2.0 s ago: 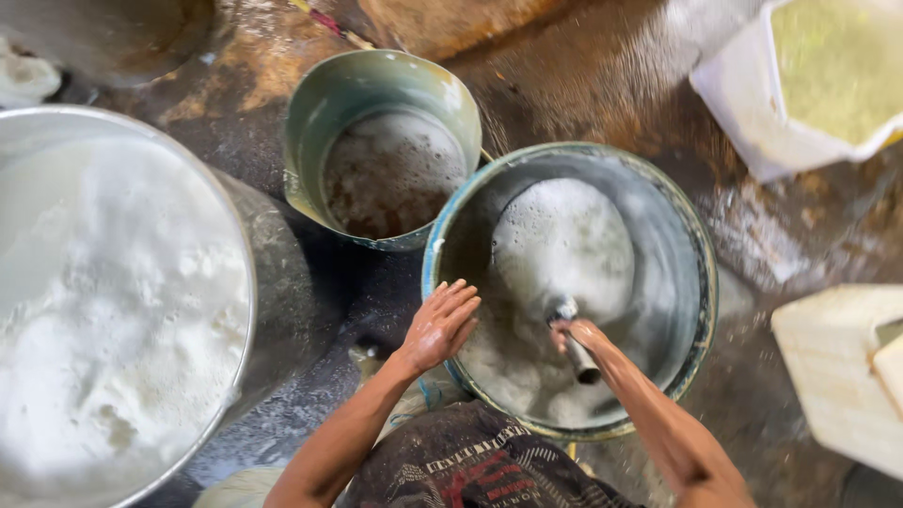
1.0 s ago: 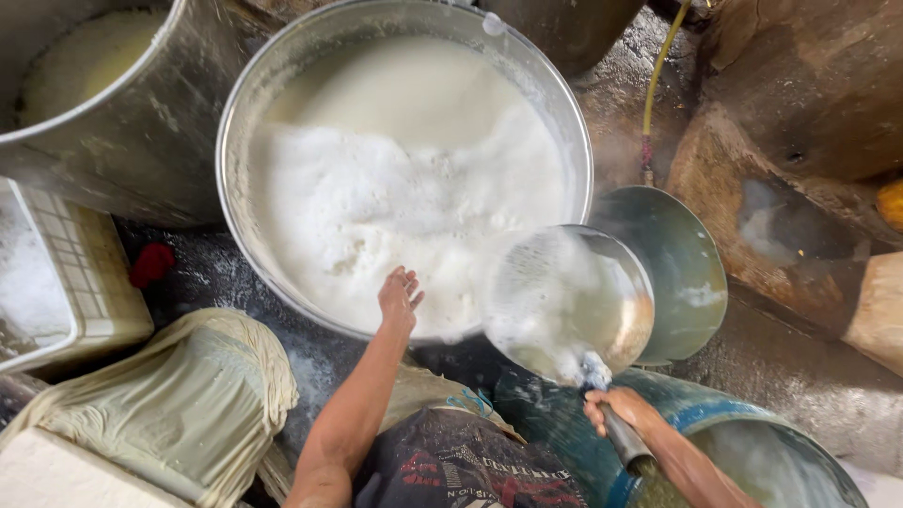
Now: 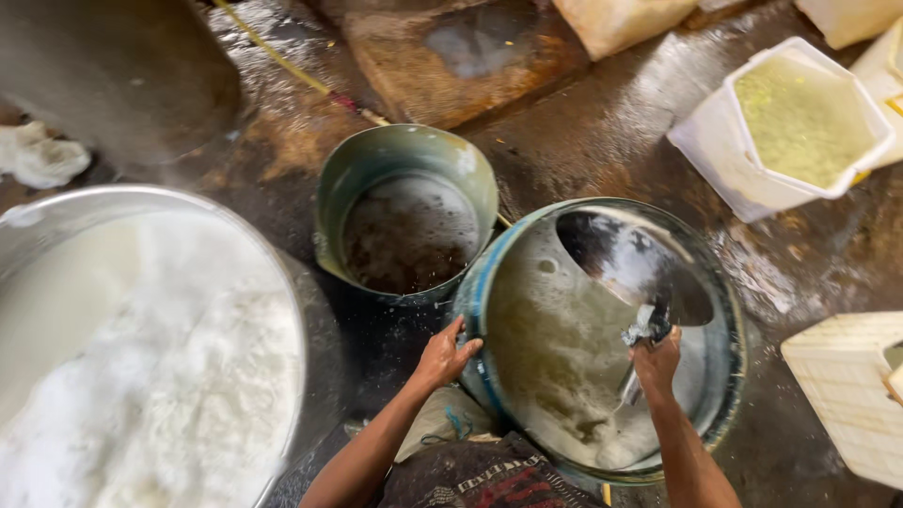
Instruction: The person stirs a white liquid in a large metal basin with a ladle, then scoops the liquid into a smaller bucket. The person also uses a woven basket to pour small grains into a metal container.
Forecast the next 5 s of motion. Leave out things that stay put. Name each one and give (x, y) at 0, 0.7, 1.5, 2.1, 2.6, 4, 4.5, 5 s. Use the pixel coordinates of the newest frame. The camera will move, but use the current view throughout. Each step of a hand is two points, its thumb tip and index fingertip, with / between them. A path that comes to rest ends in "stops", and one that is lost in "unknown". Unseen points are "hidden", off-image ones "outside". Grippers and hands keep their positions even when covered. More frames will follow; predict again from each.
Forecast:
large metal ladle: (635, 279) (593, 293) (363, 297) (363, 203) (643, 276) (337, 286) (215, 247) (89, 282)
left hand: (476, 339)/(459, 314) (458, 336)/(441, 316) (259, 458)/(242, 453) (335, 367)/(321, 350) (485, 339)/(467, 311) (265, 486)/(249, 498) (254, 485)/(243, 506) (279, 473)/outside
right hand: (639, 330)/(648, 319) (599, 357)/(599, 364) (428, 329)/(441, 336) (411, 271)/(408, 256) (644, 320)/(648, 321) (399, 321)/(406, 326) (276, 252)/(277, 243) (132, 274)/(131, 267)

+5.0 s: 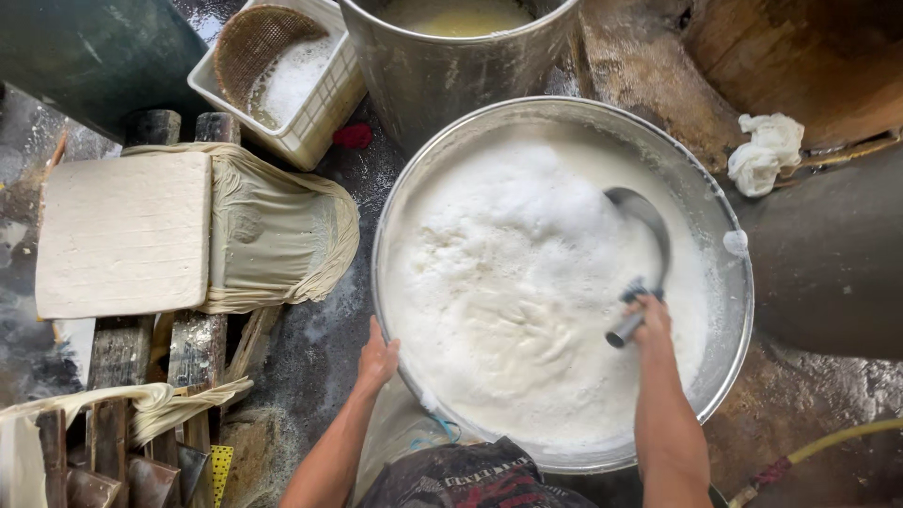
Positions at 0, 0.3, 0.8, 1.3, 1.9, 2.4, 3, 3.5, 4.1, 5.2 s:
large metal ladle: (639, 247) (569, 205) (485, 196) (567, 277) (638, 351) (566, 223) (496, 243) (587, 309) (613, 338) (492, 231)
left hand: (398, 341)/(369, 314) (387, 344)/(360, 318) (391, 334)/(360, 309) (403, 325)/(376, 296) (403, 333)/(380, 301) (392, 339)/(363, 311) (390, 340)/(361, 313) (401, 329)/(374, 300) (402, 332)/(376, 301) (390, 338)/(360, 311)
right hand: (635, 283)/(643, 281) (576, 233)/(587, 228) (506, 217)/(523, 187) (578, 311)/(611, 275) (623, 390)/(624, 388) (560, 263)/(562, 265) (510, 267)/(527, 227) (601, 335)/(630, 299) (606, 384)/(615, 379) (503, 254)/(524, 214)

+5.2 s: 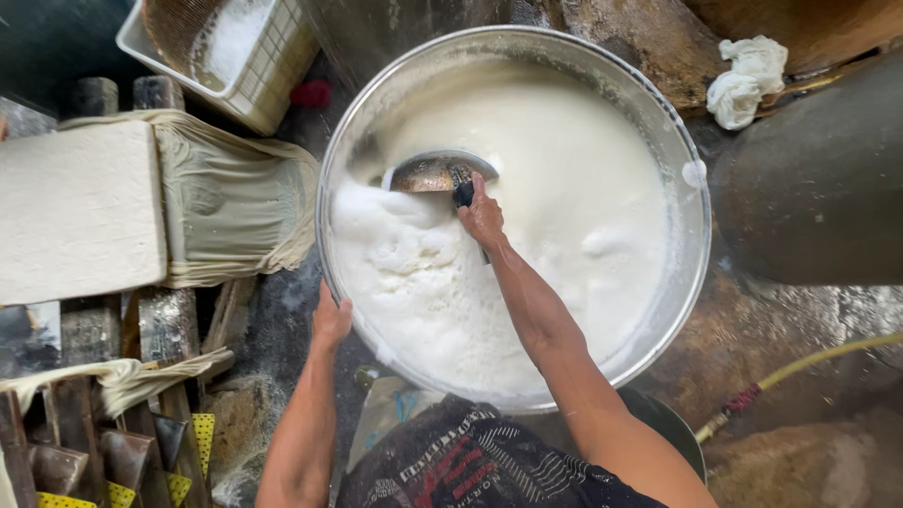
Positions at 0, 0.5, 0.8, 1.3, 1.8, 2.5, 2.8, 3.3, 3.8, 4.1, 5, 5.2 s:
large metal ladle: (442, 176) (531, 242) (580, 294) (551, 233) (470, 128) (451, 213) (498, 257) (530, 323) (587, 95) (652, 65) (615, 122) hidden
left hand: (351, 296)/(318, 272) (358, 290)/(330, 260) (360, 291)/(332, 259) (357, 293)/(331, 261) (346, 302)/(325, 272) (356, 295)/(326, 267) (366, 296)/(342, 264) (243, 230)/(241, 217) (249, 88)/(253, 77) (257, 66)/(262, 66) outside outside
right hand: (454, 200)/(474, 156) (533, 267)/(567, 228) (583, 331)/(624, 314) (540, 278)/(539, 289) (480, 173)/(500, 159) (462, 237)/(479, 196) (504, 282)/(534, 247) (533, 390)/(581, 369) (541, 178)/(593, 167) (610, 139)/(661, 120) (670, 85)/(673, 98) outside

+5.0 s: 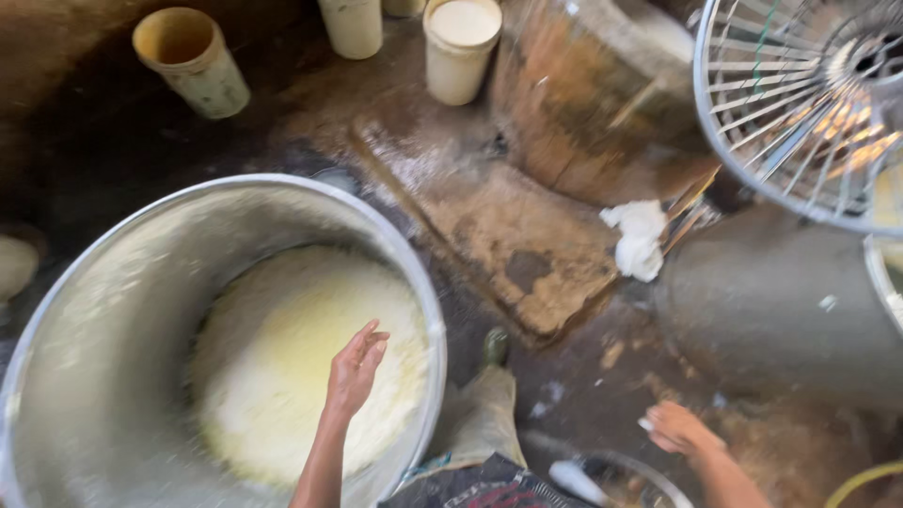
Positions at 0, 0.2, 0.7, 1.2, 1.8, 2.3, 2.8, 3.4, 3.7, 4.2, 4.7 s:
left hand: (378, 349)/(373, 326) (411, 305)/(404, 288) (396, 209)/(385, 200) (272, 82)/(258, 76) (116, 165)/(96, 176) outside outside unknown
right hand: (642, 419)/(652, 429) (584, 308)/(595, 308) (500, 221)/(496, 227) (427, 124)/(432, 132) (158, 3)/(167, 13) outside outside outside outside outside outside

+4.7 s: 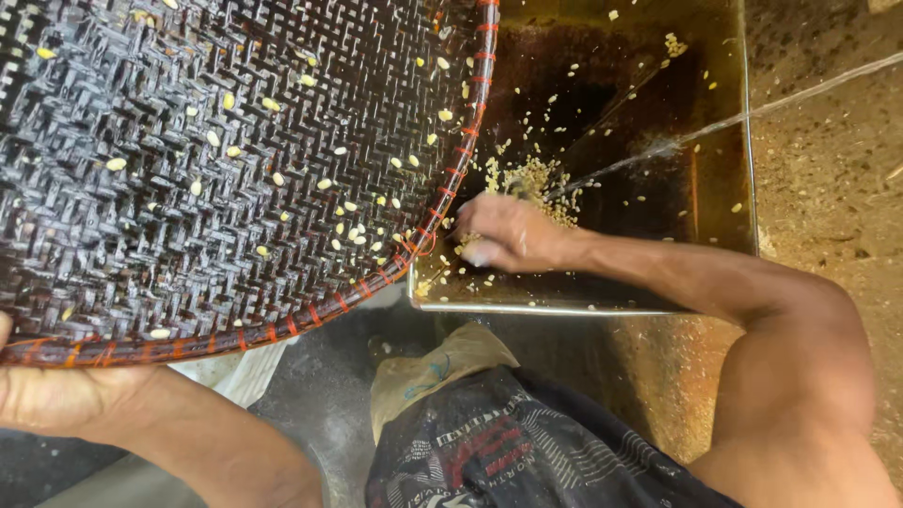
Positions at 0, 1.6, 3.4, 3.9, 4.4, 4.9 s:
dark woven basket with red rim: (226, 155) (335, 122) (401, 136) (408, 159) stops
left hand: outside/(6, 335) (196, 232)/(134, 159) (254, 198)/(235, 165) (284, 197)/(216, 126) (294, 205)/(215, 132) (304, 198)/(235, 120)

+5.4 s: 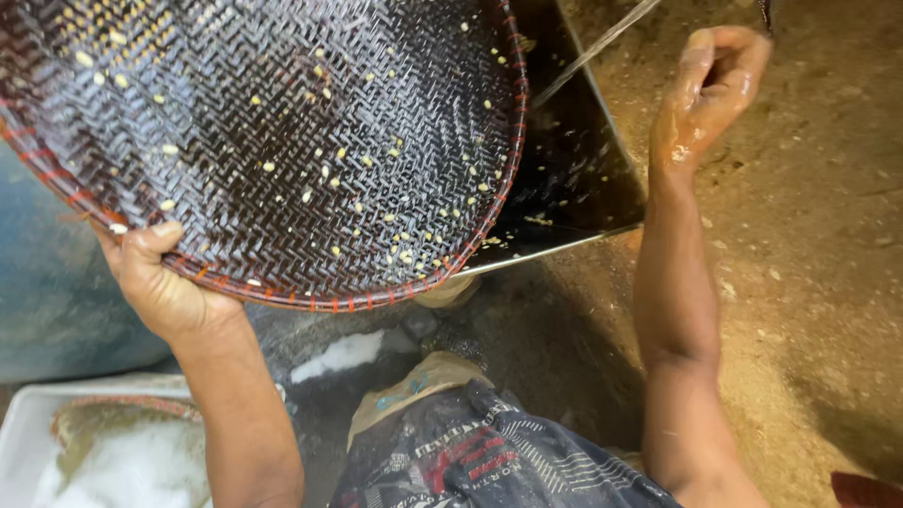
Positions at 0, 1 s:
right hand: (702, 34)/(707, 44) (715, 21)/outside

